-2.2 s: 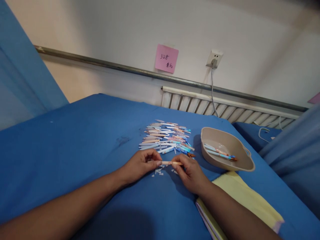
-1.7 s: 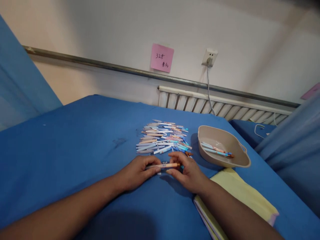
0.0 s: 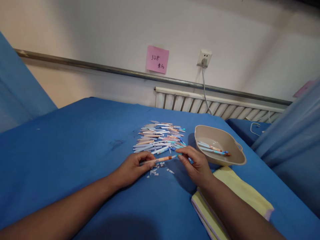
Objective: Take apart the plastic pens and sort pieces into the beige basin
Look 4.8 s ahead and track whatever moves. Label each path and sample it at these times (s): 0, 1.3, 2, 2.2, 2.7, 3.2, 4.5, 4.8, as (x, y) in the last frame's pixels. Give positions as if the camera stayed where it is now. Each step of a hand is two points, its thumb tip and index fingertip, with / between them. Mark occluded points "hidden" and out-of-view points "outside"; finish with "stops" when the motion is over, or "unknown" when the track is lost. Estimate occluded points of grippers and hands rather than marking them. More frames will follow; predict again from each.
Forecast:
peach and white pen: (158, 160) (160, 166) (168, 150) (187, 138) (220, 131) (214, 137) (212, 148) (212, 148)
turquoise pen topper: (175, 157) (174, 162) (179, 143) (199, 132) (232, 128) (223, 141) (225, 152) (225, 152)
left hand: (156, 163)/(156, 164) (157, 169)/(159, 171) (167, 155)/(167, 157) (185, 142)/(183, 142) (215, 134)/(212, 134) (208, 138)/(206, 137) (145, 145)/(146, 143) (149, 149)/(152, 148)
right hand: (181, 157)/(176, 152) (176, 158)/(182, 168) (191, 140)/(178, 151) (182, 144)/(176, 154) (173, 157)/(170, 161) (172, 162)/(167, 159) (180, 150)/(179, 152) (179, 155)/(176, 154)

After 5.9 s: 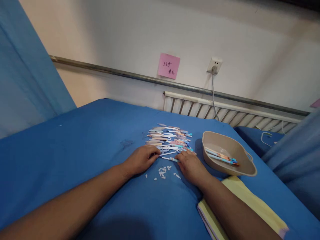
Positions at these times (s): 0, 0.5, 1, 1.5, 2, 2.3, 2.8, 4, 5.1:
thin white ink refill: (170, 159) (170, 159) (170, 159) (169, 161) (171, 159) (174, 158) (181, 158) (176, 156) (175, 160)
left hand: (159, 156)/(161, 157) (161, 167)/(163, 166) (161, 164)/(163, 164) (160, 156)/(162, 156) (159, 154)/(162, 155) (155, 150)/(157, 151) (149, 146)/(150, 146) (154, 150)/(155, 148) (155, 161)/(156, 159)
right hand: (178, 162)/(175, 160) (179, 160)/(176, 155) (181, 158)/(177, 155) (178, 163)/(174, 161) (179, 165)/(175, 163) (179, 161)/(177, 160) (181, 156)/(180, 158) stops

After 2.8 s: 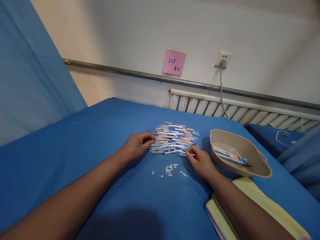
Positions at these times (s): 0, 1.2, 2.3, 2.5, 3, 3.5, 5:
thin white ink refill: (187, 155) (182, 154) (181, 157) stops
translucent pen barrel: (157, 145) (158, 143) hidden hidden hidden hidden (164, 155)
left hand: (155, 143)/(156, 144) (160, 147)/(161, 145) (161, 158)/(162, 156) (165, 161)/(166, 160) (165, 160)/(166, 161) (165, 160)/(165, 161) (168, 156)/(170, 155)
right hand: (187, 153)/(187, 155) (186, 153)/(186, 155) (185, 155)/(186, 158) (185, 155)/(185, 158) (184, 155)/(184, 158) (182, 155)/(183, 156) (180, 159)/(179, 162)

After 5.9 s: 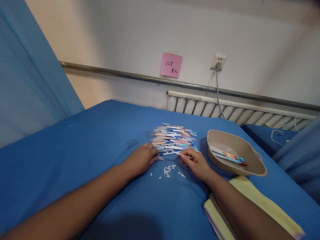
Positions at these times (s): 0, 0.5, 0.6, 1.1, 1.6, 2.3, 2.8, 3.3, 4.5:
thin white ink refill: (183, 155) (185, 156) (185, 156) (185, 156) (184, 156) (175, 165) (169, 146) (166, 145) (164, 144)
translucent pen barrel: (159, 158) (157, 149) (157, 149) (157, 149) (158, 151) (167, 164) (165, 151) (162, 152) (160, 151)
left hand: (159, 158)/(158, 158) (161, 151)/(162, 150) (161, 152)/(162, 151) (161, 152)/(162, 151) (161, 153)/(163, 152) (172, 166)/(173, 168) (168, 151)/(167, 155) (165, 150)/(166, 153) (163, 149)/(164, 149)
right hand: (181, 156)/(180, 159) (182, 156)/(180, 159) (182, 156)/(180, 159) (182, 156)/(180, 160) (181, 157)/(180, 161) (192, 150)/(175, 147) (190, 149)/(188, 147) (186, 158)/(183, 155) (200, 146)/(197, 142)

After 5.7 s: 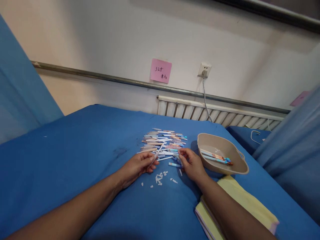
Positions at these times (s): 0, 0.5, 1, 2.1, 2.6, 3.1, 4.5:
thin white ink refill: (159, 149) (164, 157) (165, 158) hidden hidden hidden hidden
translucent pen barrel: (155, 155) (158, 160) (158, 160) (157, 168) (157, 169) (160, 167) (160, 164)
pale pink pen upper barrel: (179, 160) (177, 158) (178, 158) (169, 169) (169, 171) (169, 168) (177, 167)
left hand: (158, 158)/(157, 160) (160, 163)/(160, 162) (160, 162)/(159, 161) (163, 170)/(164, 170) (164, 172)/(165, 170) (163, 166)/(162, 162) (163, 168)/(160, 164)
right hand: (180, 155)/(179, 152) (180, 155)/(176, 155) (181, 156)/(179, 157) (173, 170)/(170, 169) (172, 172)/(167, 171) (173, 170)/(169, 169) (172, 171)/(171, 162)

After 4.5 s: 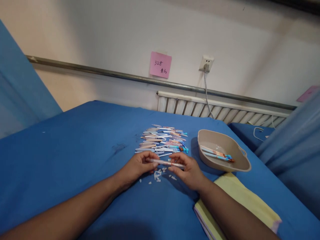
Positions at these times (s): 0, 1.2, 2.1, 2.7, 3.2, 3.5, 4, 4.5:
translucent pen barrel: (158, 161) (155, 166) (210, 145) hidden hidden hidden hidden hidden
pale pink pen upper barrel: (175, 165) (166, 165) hidden hidden hidden hidden hidden hidden
white ink refill with blue tip: (165, 155) (165, 155) (165, 155) (165, 155) (165, 155) (165, 155) (162, 159) (163, 163)
left hand: (160, 165)/(158, 161) (161, 170)/(162, 162) (161, 163)/(160, 161) (146, 146)/(146, 144) (144, 146)/(144, 145) (149, 153)/(151, 153) (153, 160)/(155, 162) (155, 162)/(158, 159)
right hand: (170, 168)/(169, 159) (169, 168)/(168, 165) (212, 146)/(212, 146) (175, 158)/(172, 157) (175, 163)/(172, 161) (175, 163)/(172, 161) (174, 161)/(171, 161) (172, 164)/(169, 163)

